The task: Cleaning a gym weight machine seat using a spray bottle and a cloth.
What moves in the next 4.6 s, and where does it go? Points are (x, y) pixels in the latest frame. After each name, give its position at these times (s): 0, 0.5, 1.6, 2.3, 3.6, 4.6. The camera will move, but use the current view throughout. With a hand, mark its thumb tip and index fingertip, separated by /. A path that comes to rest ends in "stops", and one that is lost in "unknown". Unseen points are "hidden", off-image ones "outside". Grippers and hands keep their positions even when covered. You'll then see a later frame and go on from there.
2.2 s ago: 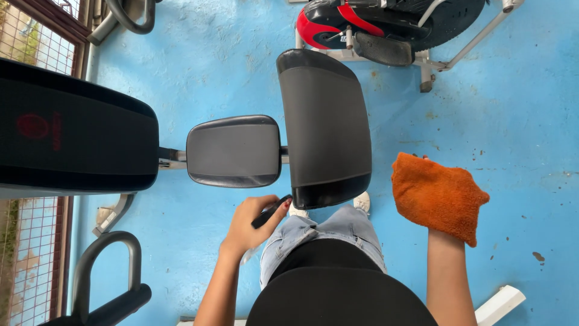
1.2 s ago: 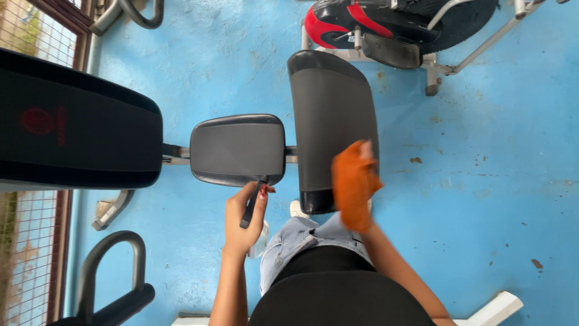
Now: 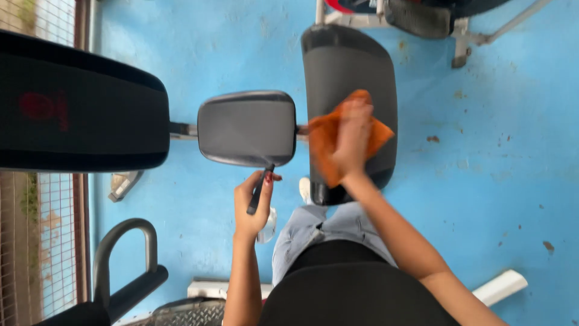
orange cleaning cloth: (342, 136) (387, 132) (331, 154) (343, 127) (389, 79) (383, 110)
clear spray bottle with black trigger: (262, 210) (258, 215) (243, 216) (246, 219) (318, 164) (328, 161)
left hand: (267, 180)/(281, 183) (246, 181)/(271, 186) (222, 183)/(255, 185) (228, 182)/(257, 185) (303, 120)/(317, 139) (317, 122)/(316, 134)
right hand: (341, 135)/(349, 114) (380, 130)/(393, 117) (311, 171)/(315, 153) (336, 126)/(347, 88) (381, 89)/(398, 72) (376, 121)/(377, 103)

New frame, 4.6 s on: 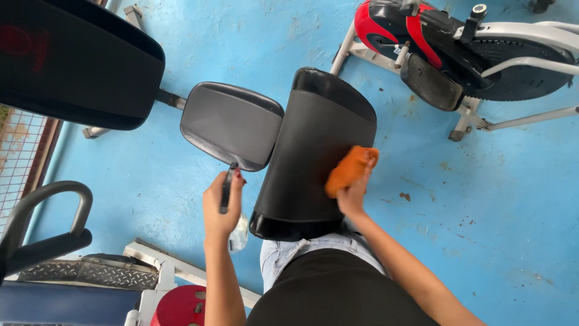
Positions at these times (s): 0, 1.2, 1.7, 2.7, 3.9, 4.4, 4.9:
orange cleaning cloth: (350, 170) (352, 106) (295, 90) (296, 117) (273, 182) (292, 114) (295, 161)
clear spray bottle with black trigger: (234, 217) (235, 218) (236, 226) (209, 241) (202, 259) (207, 257) (204, 261)
left hand: (239, 176)/(240, 183) (253, 195)/(253, 195) (249, 204)/(246, 206) (213, 219)/(220, 224) (188, 228)/(202, 232) (189, 229)/(203, 233) (186, 232)/(200, 235)
right hand: (339, 178)/(347, 161) (345, 121)/(361, 105) (294, 102)/(287, 83) (286, 137)/(302, 102) (246, 203)/(237, 185) (262, 123)/(265, 115) (312, 182)/(304, 159)

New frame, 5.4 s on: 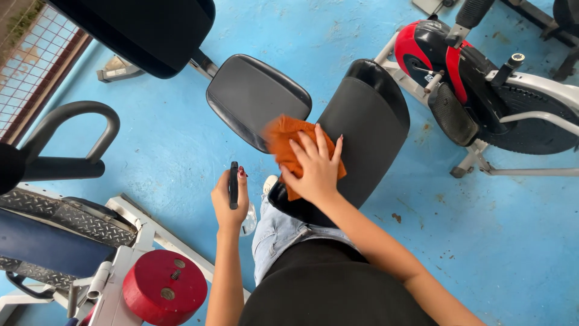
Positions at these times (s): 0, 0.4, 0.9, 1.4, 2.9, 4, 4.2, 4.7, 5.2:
orange cleaning cloth: (299, 152) (391, 148) (409, 173) (345, 143) (422, 163) (354, 95) (345, 140) (365, 87) (396, 128)
clear spray bottle with black trigger: (242, 206) (223, 205) (231, 184) (238, 176) (235, 180) (225, 189) (233, 179) (246, 184) (245, 192)
left hand: (240, 171)/(244, 179) (225, 168)/(227, 176) (234, 145)/(240, 155) (242, 135)/(248, 148) (236, 141)/(243, 152) (224, 150)/(231, 163) (232, 139)/(239, 152) (249, 146)/(254, 158) (241, 158)/(247, 169)
right hand: (282, 167)/(294, 140) (377, 154)/(391, 149) (431, 180)/(419, 167) (386, 177)/(372, 170) (432, 159)/(414, 145) (321, 101)/(327, 84) (322, 138)/(334, 113) (345, 77)/(354, 63) (410, 118)/(421, 118)

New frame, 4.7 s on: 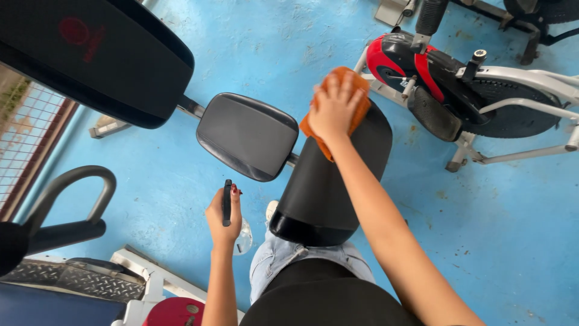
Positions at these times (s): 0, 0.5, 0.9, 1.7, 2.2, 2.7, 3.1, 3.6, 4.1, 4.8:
orange cleaning cloth: (337, 107) (376, 137) (308, 139) (370, 119) (342, 195) (353, 206) (315, 195) (354, 221) (321, 219) (377, 259)
clear spray bottle with black trigger: (238, 225) (238, 232) (241, 236) (239, 250) (207, 248) (198, 251) (198, 253) (190, 252) (200, 253) (217, 266)
left hand: (234, 188)/(242, 197) (229, 200)/(237, 208) (229, 205)/(235, 211) (227, 218)/(236, 224) (203, 211)/(212, 218) (198, 214)/(207, 220) (202, 221)/(209, 227) (198, 221)/(204, 227) (208, 222)/(214, 228) (243, 256)/(236, 264)
right hand: (315, 102)/(321, 88) (386, 126)/(397, 123) (280, 148)/(280, 127) (379, 112)/(389, 99) (340, 196)/(347, 182) (366, 205)/(367, 197) (302, 202)/(318, 188) (346, 224)/(358, 214) (319, 234)/(329, 219) (400, 273)/(392, 253)

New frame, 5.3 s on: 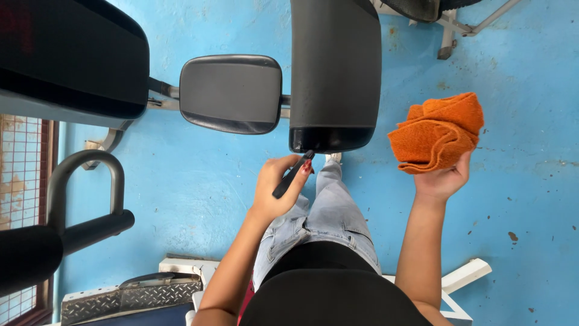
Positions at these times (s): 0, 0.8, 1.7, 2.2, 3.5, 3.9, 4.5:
orange cleaning cloth: (437, 133) (353, 137) (303, 127) (316, 24) (373, 55) (329, 60) (327, 66)
clear spray bottle with black trigger: (288, 184) (266, 182) (249, 203) (239, 213) (297, 197) (321, 157) (304, 166)
left hand: (310, 166)/(309, 181) (278, 133)/(290, 150) (229, 155)/(252, 168) (214, 168)/(238, 179) (277, 159)/(301, 165) (317, 112)/(339, 132) (311, 122)/(328, 143)
right hand: (471, 145)/(460, 124) (369, 144)/(364, 140) (276, 138)/(281, 128) (305, 28)/(292, 9) (376, 44)/(374, 38) (324, 79)/(328, 53) (312, 88)/(336, 57)

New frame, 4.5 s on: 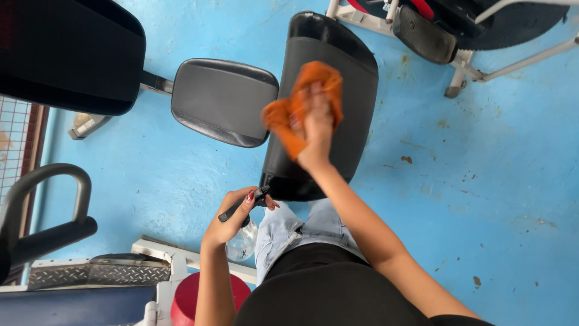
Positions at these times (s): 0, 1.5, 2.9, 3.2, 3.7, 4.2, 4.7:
orange cleaning cloth: (305, 107) (326, 170) (304, 173) (322, 146) (315, 174) (283, 162) (277, 158)
clear spray bottle with black trigger: (242, 231) (202, 238) (174, 255) (177, 251) (179, 254) (184, 263) (189, 255)
left hand: (256, 188)/(275, 205) (236, 204)/(233, 225) (201, 220)/(213, 237) (198, 223)/(218, 234) (213, 221)/(217, 239) (215, 227)/(221, 241) (220, 220)/(231, 224)
right hand: (288, 125)/(315, 99) (324, 178)/(335, 166) (315, 153)/(325, 152) (342, 169)/(356, 179) (325, 170)/(331, 161) (270, 166)/(282, 146) (270, 168)/(275, 150)

